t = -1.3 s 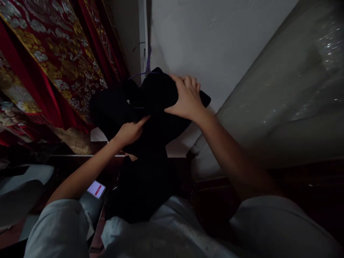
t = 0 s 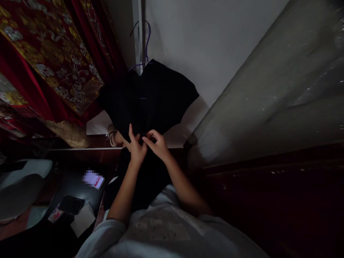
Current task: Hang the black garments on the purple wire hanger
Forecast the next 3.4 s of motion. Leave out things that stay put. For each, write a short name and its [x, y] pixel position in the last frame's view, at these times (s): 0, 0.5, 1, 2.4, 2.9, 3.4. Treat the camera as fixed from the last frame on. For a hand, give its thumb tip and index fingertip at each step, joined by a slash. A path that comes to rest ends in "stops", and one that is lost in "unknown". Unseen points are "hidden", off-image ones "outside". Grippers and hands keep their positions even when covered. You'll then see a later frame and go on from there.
left hand: [145, 138]/[130, 125] [150, 142]/[154, 137] [149, 142]/[151, 137] [150, 128]/[149, 123] [131, 63]/[129, 68] [116, 123]/[121, 129]
right hand: [143, 138]/[146, 137] [153, 135]/[156, 137] [153, 137]/[154, 142] [155, 73]/[157, 83] [148, 92]/[152, 98] [155, 120]/[157, 124]

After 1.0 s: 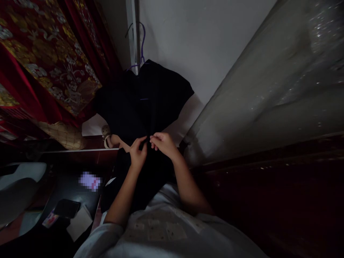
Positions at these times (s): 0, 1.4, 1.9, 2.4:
left hand: [145, 142]/[147, 137] [146, 128]/[145, 123] [126, 63]/[124, 68] [112, 123]/[118, 130]
right hand: [149, 137]/[150, 142] [150, 73]/[152, 83] [144, 92]/[147, 98] [151, 120]/[152, 124]

